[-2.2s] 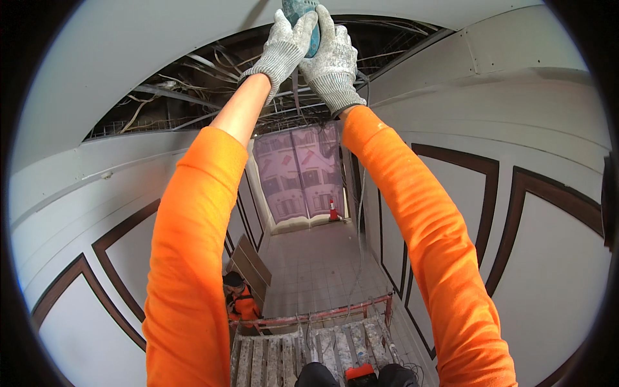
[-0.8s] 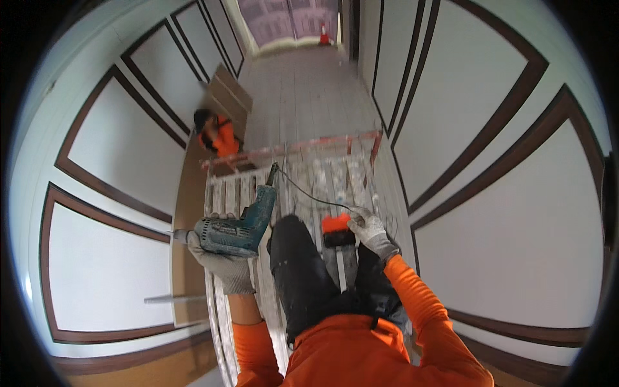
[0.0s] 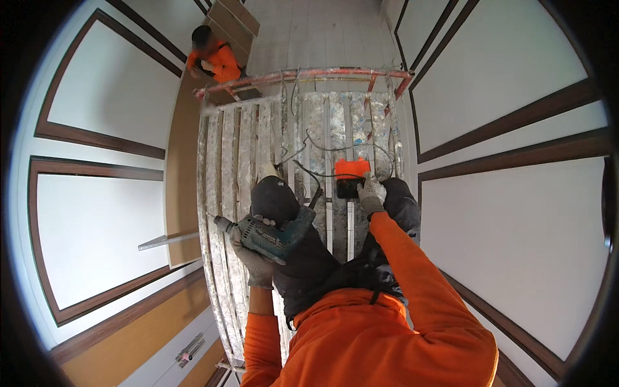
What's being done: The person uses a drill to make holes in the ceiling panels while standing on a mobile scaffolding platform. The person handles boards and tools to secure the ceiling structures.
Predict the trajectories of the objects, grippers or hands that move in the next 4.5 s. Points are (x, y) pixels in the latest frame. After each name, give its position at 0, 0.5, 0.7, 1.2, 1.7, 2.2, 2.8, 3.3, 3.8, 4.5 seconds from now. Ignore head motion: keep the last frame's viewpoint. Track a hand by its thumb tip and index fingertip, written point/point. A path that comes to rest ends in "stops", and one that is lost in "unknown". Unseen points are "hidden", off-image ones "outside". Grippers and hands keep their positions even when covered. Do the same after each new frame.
teal corded electric drill: (269, 237) (269, 233) (271, 228) (272, 231) (270, 230) (273, 227) (272, 229) (271, 233) (269, 236) (292, 230)
black power cord: (324, 149) (322, 143) (306, 123) (310, 137) stops
left hand: (232, 229)/(250, 218) (239, 221)/(253, 210) (243, 217)/(258, 206) (242, 217)/(257, 205) (241, 215)/(257, 204) (240, 213)/(259, 202) (239, 216)/(258, 205) (237, 221)/(255, 209) (238, 224)/(255, 212) (279, 214)/(283, 204)
right hand: (359, 184)/(364, 177) (341, 138)/(343, 134) (307, 139)/(306, 127) (356, 184)/(359, 182) (354, 188)/(357, 187) (355, 189)/(356, 186) (353, 186)/(355, 187) (351, 189)/(352, 187) (351, 188)/(352, 186) (365, 185)/(363, 178)

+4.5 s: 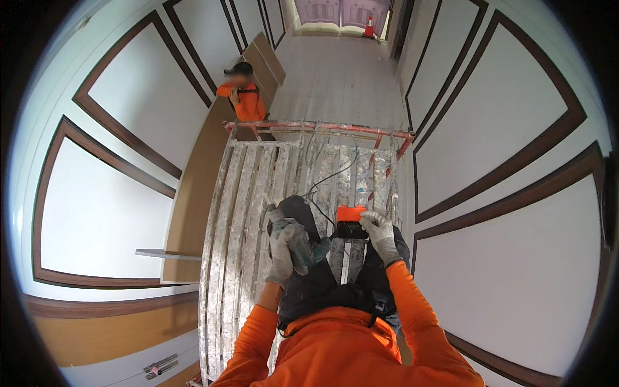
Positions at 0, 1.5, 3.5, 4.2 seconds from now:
teal corded electric drill: (298, 244) (354, 234) hidden hidden
left hand: (290, 228)/(293, 221) (362, 234)/(355, 210) unknown
right hand: (362, 220)/(361, 215) (377, 211)/(373, 195) unknown

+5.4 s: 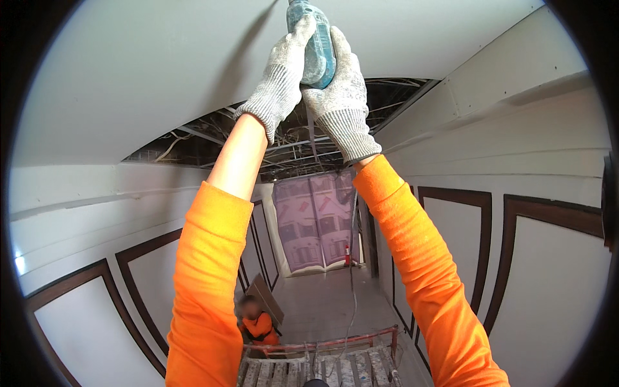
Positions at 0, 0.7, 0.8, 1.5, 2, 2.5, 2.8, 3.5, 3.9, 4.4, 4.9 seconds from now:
teal corded electric drill: (313, 42) (316, 37) (318, 39) (316, 40) (318, 39) (318, 42) (315, 46) (173, 285) outside outside outside
black power cord: (352, 256) (359, 256) (356, 258) (366, 256) (364, 257) (362, 255) (358, 250) (246, 360) (208, 386) outside outside
left hand: (314, 15)/(316, 29) (308, 5)/(310, 11) (314, 3)/(314, 9) (309, 2)/outside (312, 4)/(314, 4) (309, 5)/(309, 2) (308, 8)/(303, 6) (154, 289)/(159, 269) outside/(101, 381) outside outside
right hand: (301, 77)/(339, 30) (297, 73)/(336, 24) (299, 73)/(337, 24) (312, 73)/(339, 22) (305, 74)/(337, 23) (314, 72)/(342, 21) (299, 79)/(332, 30) (326, 304)/(316, 279) outside/(375, 385) outside outside

